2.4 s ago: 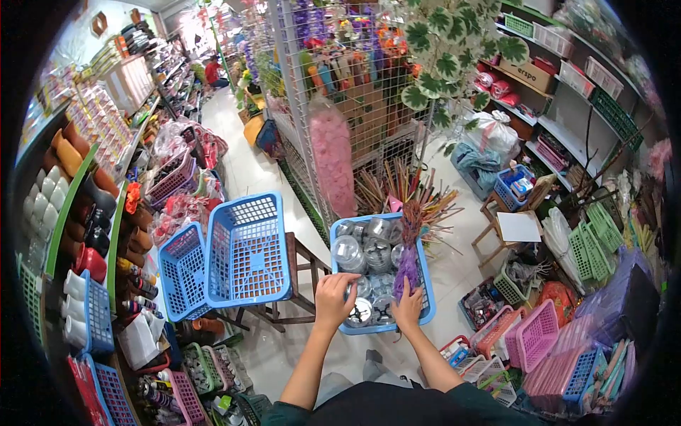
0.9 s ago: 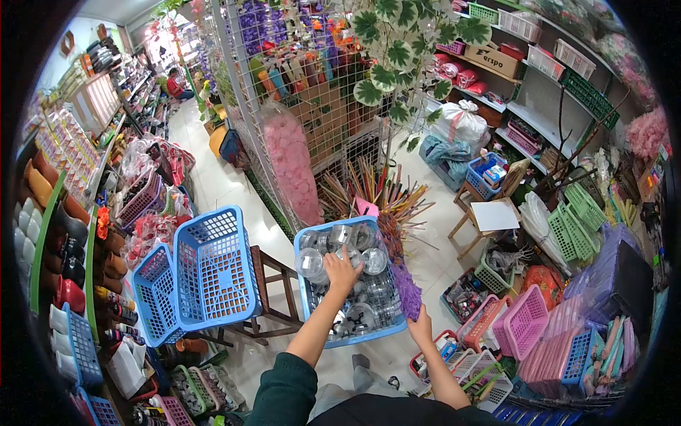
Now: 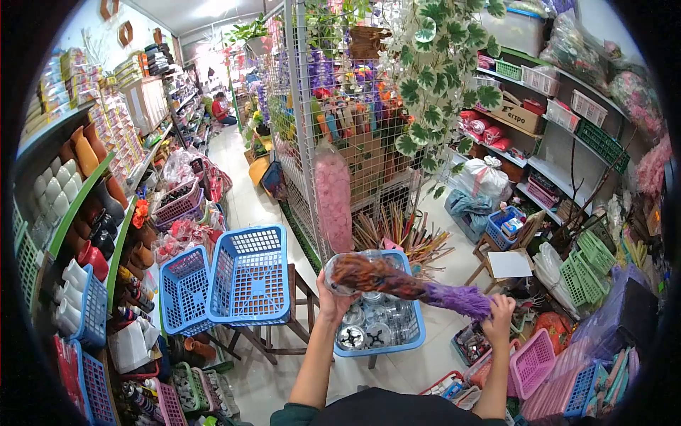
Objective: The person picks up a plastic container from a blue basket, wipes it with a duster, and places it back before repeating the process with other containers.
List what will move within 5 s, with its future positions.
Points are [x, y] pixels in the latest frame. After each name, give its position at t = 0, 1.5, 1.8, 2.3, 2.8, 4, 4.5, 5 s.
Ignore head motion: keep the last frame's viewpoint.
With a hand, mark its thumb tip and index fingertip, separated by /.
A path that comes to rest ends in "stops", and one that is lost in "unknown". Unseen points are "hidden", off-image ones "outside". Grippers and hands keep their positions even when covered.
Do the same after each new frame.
purple and brown yarn duster: [413, 289] [434, 286] [437, 282] [419, 295] [433, 276] [423, 269] [411, 277] [412, 272]
clear round plastic container: [340, 275] [343, 278] [346, 274] [346, 273] [349, 274] [351, 277] [356, 289] [359, 294]
left hand: [319, 269]/[348, 260] [318, 269]/[348, 257] [323, 267]/[352, 256] [324, 265]/[353, 253] [324, 265]/[354, 252] [351, 282]/[347, 257] [342, 281]/[356, 266] [325, 276]/[363, 270]
right hand: [486, 317]/[484, 299] [496, 306]/[507, 292] [498, 305]/[507, 294] [489, 302]/[503, 291] [496, 301]/[507, 292] [481, 297]/[490, 290] [476, 298]/[484, 291] [474, 301]/[480, 294]

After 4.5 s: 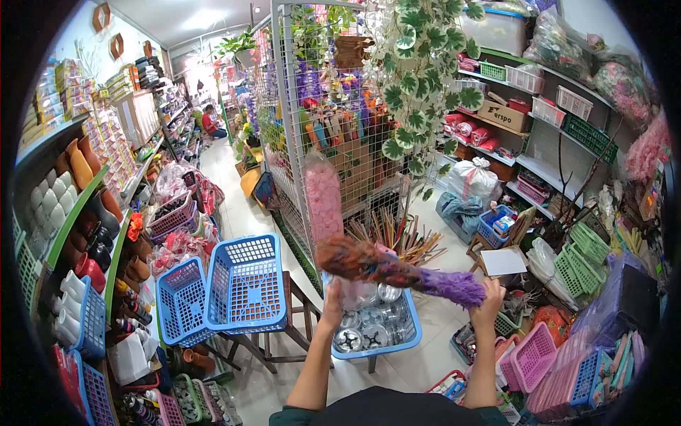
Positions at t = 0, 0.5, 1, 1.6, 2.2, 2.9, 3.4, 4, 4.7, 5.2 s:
purple and brown yarn duster: [402, 275] [403, 270] [406, 286] [408, 281] [409, 284] [399, 293] [401, 286] [391, 283] [403, 287] [412, 274]
clear round plastic container: [349, 288] [351, 291] [322, 278] [335, 274] [339, 273] [355, 270] [346, 275] [351, 268] [348, 268] [346, 277]
left hand: [335, 281]/[348, 267] [318, 276]/[354, 270] [299, 273]/[331, 259] [315, 269]/[347, 253] [316, 269]/[355, 253] [329, 268]/[357, 260] [360, 281]/[340, 254] [360, 290]/[318, 249] [363, 287]/[307, 246] [360, 294]/[311, 258]
right hand: [467, 292]/[475, 284] [466, 295]/[472, 288] [464, 300]/[470, 296] [461, 299]/[466, 296] [464, 298]/[470, 294] [468, 296]/[475, 294] [465, 291]/[472, 288] [468, 289]/[472, 284] [467, 287]/[472, 281] [450, 308]/[453, 304]

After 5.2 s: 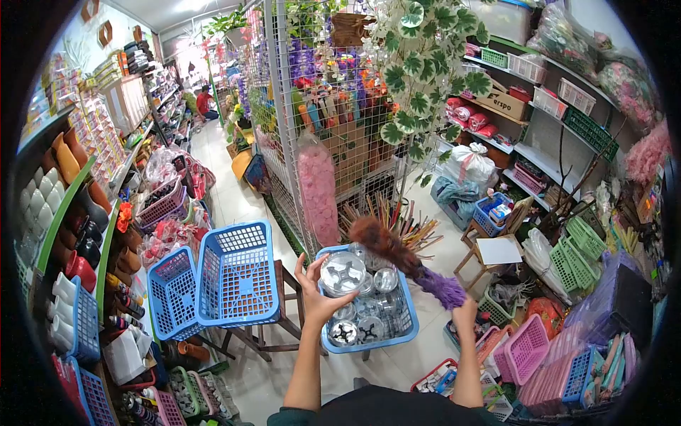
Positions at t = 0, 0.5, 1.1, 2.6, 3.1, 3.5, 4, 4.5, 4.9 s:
purple and brown yarn duster: [410, 265] [384, 270] [392, 263] stops
clear round plastic container: [343, 274] [370, 275] [340, 285] hidden hidden hidden hidden hidden hidden
left hand: [358, 292]/[305, 254] [377, 304]/[333, 265] [357, 304]/[300, 267] unknown
right hand: [449, 302]/[452, 298] [369, 309]/[374, 296] [361, 271]/[360, 259] unknown

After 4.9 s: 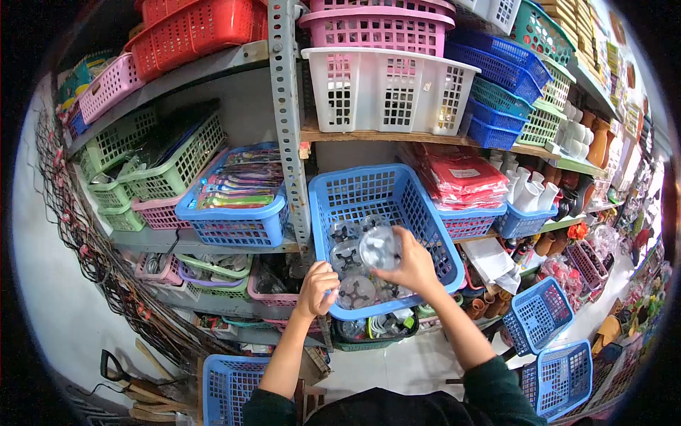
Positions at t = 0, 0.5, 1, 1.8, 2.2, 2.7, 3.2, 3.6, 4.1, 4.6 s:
clear round plastic container: [380, 249] [339, 221] [338, 229] [346, 216] [346, 216] [346, 216] hidden hidden hidden hidden
blue plastic basket: [383, 239] [382, 238] [381, 239] [381, 235] [375, 219] [371, 204] [371, 213] [371, 213] hidden hidden
left hand: [340, 295]/[330, 290] [340, 295]/[329, 292] [338, 297]/[329, 292] [329, 277]/[323, 282] [364, 269]/[358, 258] [360, 247]/[355, 231] [414, 267]/[415, 247] [506, 318]/[510, 309] [555, 417]/[562, 413] outside
right hand: [374, 270]/[398, 227] [337, 242]/[354, 206] [337, 246]/[355, 214] [406, 305]/[412, 290] [398, 268]/[405, 255] [388, 243]/[391, 228] [418, 274]/[426, 249] [511, 335]/[529, 316] outside unknown

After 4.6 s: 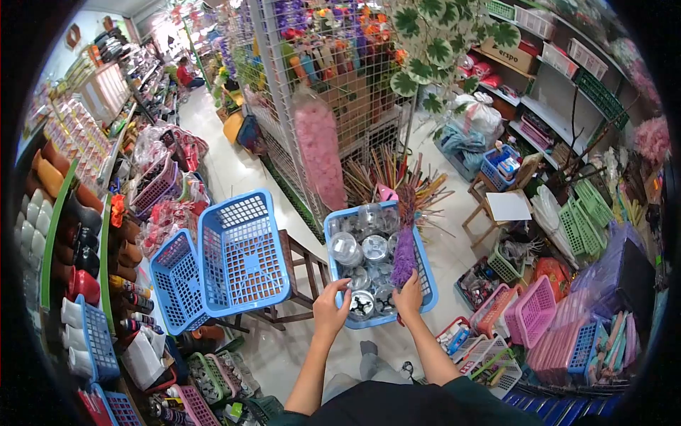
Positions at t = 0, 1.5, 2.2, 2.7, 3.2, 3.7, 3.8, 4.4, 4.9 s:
clear round plastic container: [358, 278] [357, 275] [356, 275] [356, 275] [356, 271] [358, 278] [358, 280] [354, 276] [342, 262]
clear round plastic container: [345, 248] [346, 248] [346, 245] [347, 244] [350, 235] [363, 257] stops
left hand: [348, 291]/[346, 281] [362, 279]/[362, 272] [360, 284]/[367, 281] [362, 285]/[367, 279] [352, 275]/[359, 263] [347, 283]/[355, 271] [348, 285]/[356, 273] [354, 285]/[355, 271] [327, 261]/[340, 248]
right hand: [395, 289]/[415, 270] [424, 302]/[432, 291] [424, 302]/[432, 293] [424, 303]/[432, 293] [423, 303]/[432, 292] [423, 304]/[432, 292] [423, 303]/[432, 292] [423, 300]/[431, 289] [443, 297]/[449, 285]

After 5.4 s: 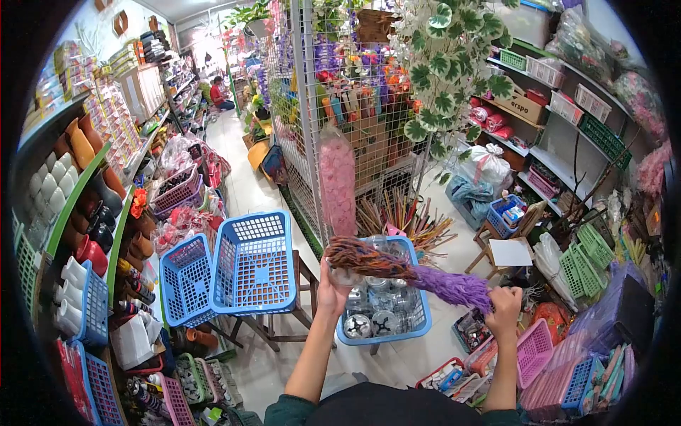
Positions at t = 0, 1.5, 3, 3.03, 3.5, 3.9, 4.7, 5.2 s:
purple and brown yarn duster: [410, 274] [424, 290] [449, 269] [451, 266] [427, 277] [430, 267] [418, 279] [418, 280]
clear round plastic container: [344, 268] [349, 263] [350, 266] [350, 266] [356, 271] [356, 270] [318, 275] [321, 273]
left hand: [319, 260]/[329, 246] [326, 254]/[337, 239] [331, 258]/[340, 243] [332, 258]/[341, 244] [349, 265]/[344, 246] [350, 266]/[344, 248] [294, 268]/[322, 257] [296, 268]/[321, 254]
right hand: [486, 308]/[488, 299] [502, 310]/[512, 297] [506, 307]/[519, 298] [506, 307]/[520, 298] [493, 310]/[505, 303] [490, 307]/[501, 300] [477, 313]/[488, 305] [473, 315]/[484, 308]

